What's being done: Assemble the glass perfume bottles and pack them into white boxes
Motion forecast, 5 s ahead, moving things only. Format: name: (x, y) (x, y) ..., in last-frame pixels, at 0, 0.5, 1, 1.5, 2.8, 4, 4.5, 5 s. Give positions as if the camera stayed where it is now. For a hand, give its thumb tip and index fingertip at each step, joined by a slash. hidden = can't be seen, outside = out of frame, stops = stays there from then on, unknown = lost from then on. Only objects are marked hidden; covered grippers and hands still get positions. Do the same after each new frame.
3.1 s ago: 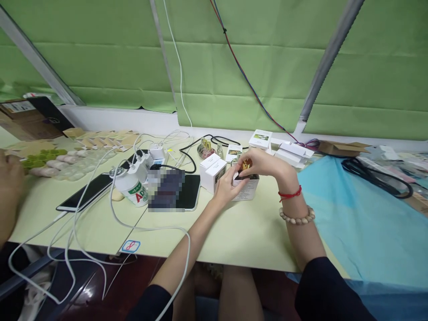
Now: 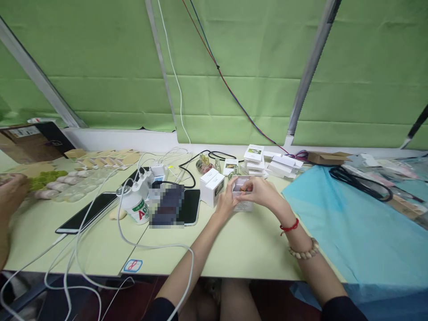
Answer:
left hand: (243, 193)/(236, 178) (242, 193)/(241, 184) (243, 191)/(235, 179) (242, 190)/(239, 186) (245, 191)/(244, 188) (245, 192)/(246, 187) (251, 199)/(243, 185) (245, 201)/(245, 187)
right hand: (239, 196)/(245, 195) (244, 187)/(243, 187) (245, 185)/(245, 183) (246, 185)/(248, 183) (248, 185)/(244, 184) (251, 184)/(244, 188) (251, 185)/(246, 185) (242, 195)/(238, 195)

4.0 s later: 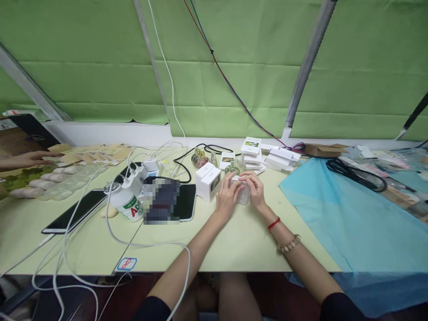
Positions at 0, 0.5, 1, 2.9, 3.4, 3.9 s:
white perfume box with amber picture: (241, 192) (240, 189) (239, 192) (221, 188) (215, 190) (215, 190)
left hand: (241, 187)/(242, 181) (247, 193)/(239, 179) (241, 196)/(241, 182) (247, 203)/(252, 202) (236, 192)/(237, 176) (233, 189)/(233, 173)
right hand: (247, 178)/(240, 183) (247, 179)/(242, 180) (238, 189)/(234, 189) unknown

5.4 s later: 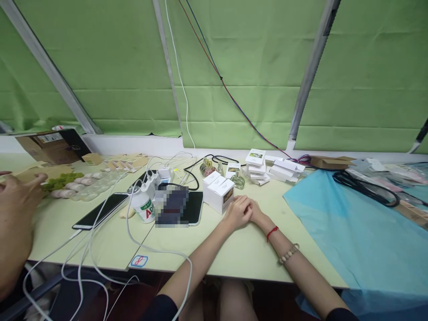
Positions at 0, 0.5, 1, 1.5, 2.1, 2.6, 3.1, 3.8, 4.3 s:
white perfume box with printed text: (289, 166) (289, 166) (289, 166) (289, 166) (289, 166) (289, 166) (288, 164) (273, 154) (252, 195)
left hand: (248, 207)/(250, 209) (246, 207)/(250, 209) (246, 207)/(250, 209) (246, 208)/(250, 208) (246, 207)/(249, 208) (246, 210)/(250, 212) (250, 217)/(254, 219) (252, 206)/(248, 195) (257, 205)/(250, 190)

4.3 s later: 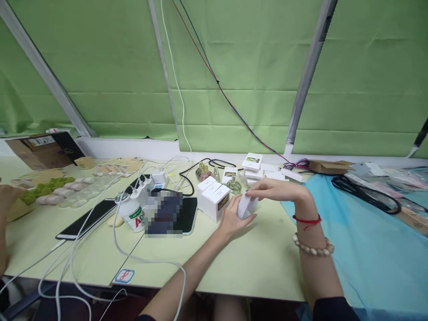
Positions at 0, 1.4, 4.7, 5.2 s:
white perfume box with printed text: (247, 204) (250, 210) (240, 209) (242, 212)
left hand: (253, 213)/(247, 197) (246, 203)/(249, 194) (239, 202)/(242, 196) unknown

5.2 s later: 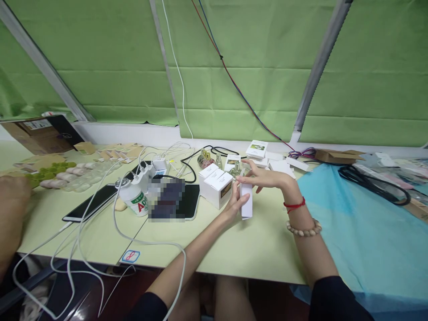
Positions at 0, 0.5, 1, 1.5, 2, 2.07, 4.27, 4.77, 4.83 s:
white perfume box with printed text: (246, 200) (250, 203) (248, 191) (240, 190) (241, 189) (242, 189) (236, 200) stops
white insert tray with yellow-green contents: (257, 148) (257, 148) (257, 148) (257, 148) (257, 148) (257, 148) (229, 186) stops
right hand: (237, 179)/(240, 163) (236, 187)/(236, 179) (239, 181)/(246, 171) (244, 168)/(243, 162) (255, 167)/(252, 161) (255, 166)/(253, 158) (232, 207)/(220, 171) (235, 204)/(219, 172) (237, 204)/(220, 173)

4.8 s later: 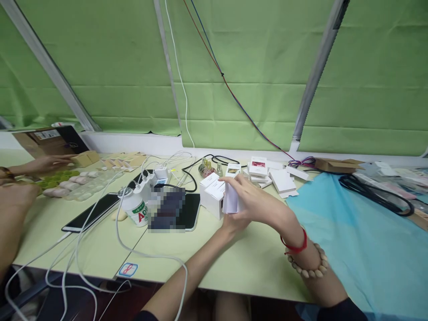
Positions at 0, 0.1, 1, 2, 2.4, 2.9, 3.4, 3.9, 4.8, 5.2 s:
white perfume box with printed text: (235, 211) (236, 210) (242, 193) (244, 190) (245, 188) (248, 200) (247, 204) (249, 207) stops
white insert tray with yellow-green contents: (231, 197) (233, 196) (257, 186) (252, 179) (249, 178) (249, 185) (247, 191) (249, 193) hidden hidden
right hand: (236, 214)/(221, 182) (238, 214)/(222, 183) (259, 178)/(259, 170) (254, 172)/(257, 166) (244, 177)/(248, 170) (250, 177)/(248, 177) (254, 183)/(254, 184) (266, 201)/(257, 199) (253, 204)/(240, 191) (250, 203)/(240, 188)

